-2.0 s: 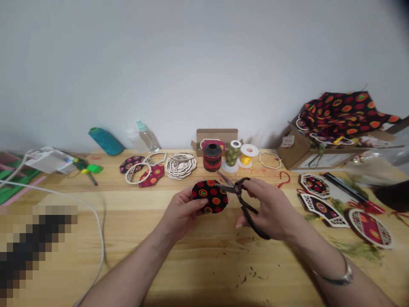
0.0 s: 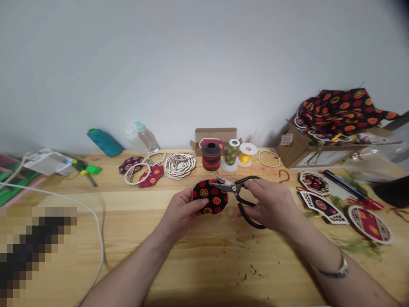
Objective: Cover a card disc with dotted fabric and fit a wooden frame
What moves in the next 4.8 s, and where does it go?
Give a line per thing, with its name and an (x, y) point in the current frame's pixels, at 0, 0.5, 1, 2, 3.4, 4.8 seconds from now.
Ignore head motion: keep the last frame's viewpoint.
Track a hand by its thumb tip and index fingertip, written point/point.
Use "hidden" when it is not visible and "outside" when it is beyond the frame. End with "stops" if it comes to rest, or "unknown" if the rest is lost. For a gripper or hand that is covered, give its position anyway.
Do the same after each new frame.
dotted black fabric on card disc: (210, 197) (210, 197) (210, 197) (209, 196) (221, 213) (212, 201)
black-handled scissors: (239, 194) (239, 193) (239, 193) (247, 184) (241, 188) (243, 197)
left hand: (211, 200)/(214, 190) (211, 200)/(215, 189) (211, 201)/(215, 191) (210, 199)/(212, 188) (225, 218)/(229, 211) (215, 204)/(216, 196)
right hand: (234, 204)/(242, 190) (234, 200)/(243, 191) (235, 198)/(243, 192) (242, 190)/(254, 189) (230, 198)/(244, 193) (234, 210)/(245, 200)

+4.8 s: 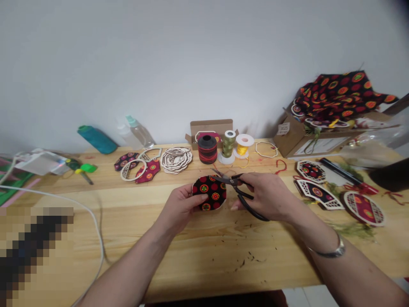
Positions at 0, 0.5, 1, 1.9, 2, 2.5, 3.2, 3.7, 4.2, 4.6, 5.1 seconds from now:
dotted black fabric on card disc: (209, 194) (210, 193) (210, 193) (210, 193) (209, 193) (208, 194) (206, 196) (206, 197) (202, 191) (196, 183) (199, 185)
black-handled scissors: (240, 188) (240, 189) (240, 188) (241, 187) (242, 187) (243, 187) (244, 189) (244, 190) (249, 183) (249, 198) (254, 197)
left hand: (211, 196)/(212, 188) (211, 196)/(212, 188) (211, 196)/(213, 188) (210, 196)/(213, 188) (210, 196)/(213, 187) (208, 197)/(211, 190) (206, 200)/(210, 192) (205, 201)/(211, 193) (204, 194)/(207, 186) (197, 185)/(199, 178) (200, 188)/(204, 181)
right hand: (231, 201)/(242, 191) (230, 201)/(238, 189) (228, 200)/(240, 190) (232, 199)/(244, 190) (232, 199)/(245, 190) (234, 198)/(247, 192) (236, 198)/(247, 192) (238, 197)/(247, 193) (241, 190)/(252, 188) (253, 200)/(257, 200) (262, 199)/(265, 204)

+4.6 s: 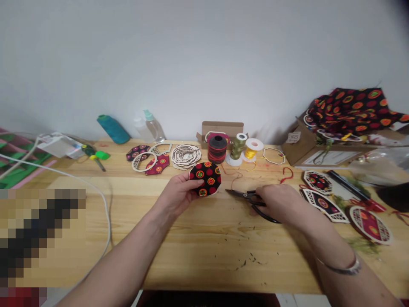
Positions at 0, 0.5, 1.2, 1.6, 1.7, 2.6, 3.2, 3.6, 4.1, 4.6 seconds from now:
dotted black fabric on card disc: (205, 179) (209, 182) (218, 191) (222, 194) (222, 195) (219, 194) (218, 201) (218, 202) (220, 197) (221, 193)
black-handled scissors: (253, 200) (259, 200) (270, 201) stops
left hand: (206, 181)/(208, 175) (209, 185)/(213, 178) (218, 193)/(222, 184) (221, 195)/(225, 188) (222, 196)/(225, 189) (221, 195)/(223, 188) (219, 188)/(218, 182) (218, 188)/(220, 186) (204, 173)/(212, 175) (218, 187)/(219, 183)
right hand: (257, 203)/(261, 203) (267, 202)/(270, 208) (250, 165)/(250, 190) (228, 181)/(228, 182) (228, 181)/(229, 182) (229, 177)/(229, 185) (225, 185)/(228, 193) (226, 187)/(228, 194) (227, 182)/(229, 189) (228, 179)/(229, 184)

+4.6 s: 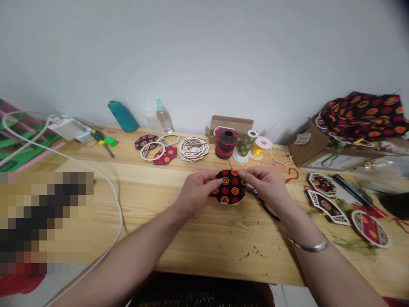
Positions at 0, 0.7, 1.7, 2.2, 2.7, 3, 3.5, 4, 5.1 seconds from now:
dotted black fabric on card disc: (229, 187) (232, 182) (225, 178) (226, 179) (226, 179) (225, 178) (226, 178) (223, 178) (224, 197)
right hand: (238, 173)/(236, 179) (242, 170)/(242, 177) (228, 175)/(230, 181) (227, 180)/(227, 182) (227, 181)/(229, 181) (226, 180)/(224, 180) (222, 193)/(222, 180) (232, 174)/(233, 180) (230, 189)/(235, 193)

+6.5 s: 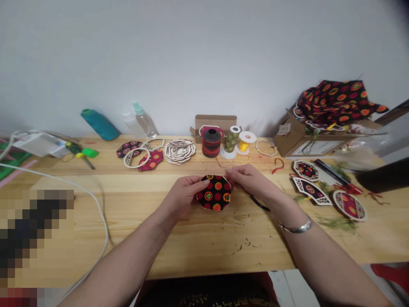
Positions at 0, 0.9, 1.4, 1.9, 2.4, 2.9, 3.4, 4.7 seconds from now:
dotted black fabric on card disc: (213, 193) (214, 192) (213, 187) (214, 190) (212, 183) (216, 185) (217, 189) (214, 183)
right hand: (222, 169)/(225, 186) (217, 182)/(227, 187) (229, 158)/(223, 178) (218, 177)/(223, 182) (229, 156)/(222, 173) (217, 174)/(219, 175) (217, 175)/(221, 179) (225, 159)/(222, 177)

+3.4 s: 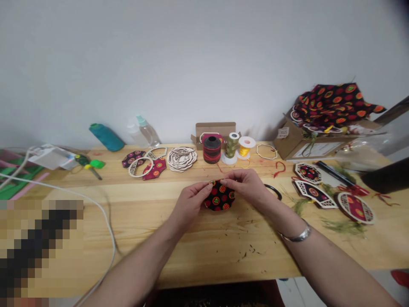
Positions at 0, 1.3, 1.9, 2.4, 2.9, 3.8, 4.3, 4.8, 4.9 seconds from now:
dotted black fabric on card disc: (219, 195) (215, 190) (213, 183) (216, 185) (215, 186) (214, 185) (212, 184) (218, 189) (218, 190)
left hand: (216, 185)/(220, 183) (215, 184)/(217, 181) (207, 179)/(211, 175) (210, 183)/(215, 180) (209, 183)/(216, 182) (218, 192)/(216, 183) (217, 189)/(215, 181) (221, 195)/(220, 183) (221, 196)/(220, 183)
right hand: (219, 181)/(223, 185) (226, 166)/(224, 183) (226, 166)/(229, 185) (221, 176)/(224, 183) (221, 176)/(225, 183) (219, 186)/(221, 188) (218, 182)/(221, 187) (220, 180)/(221, 181) (220, 178)/(222, 183)

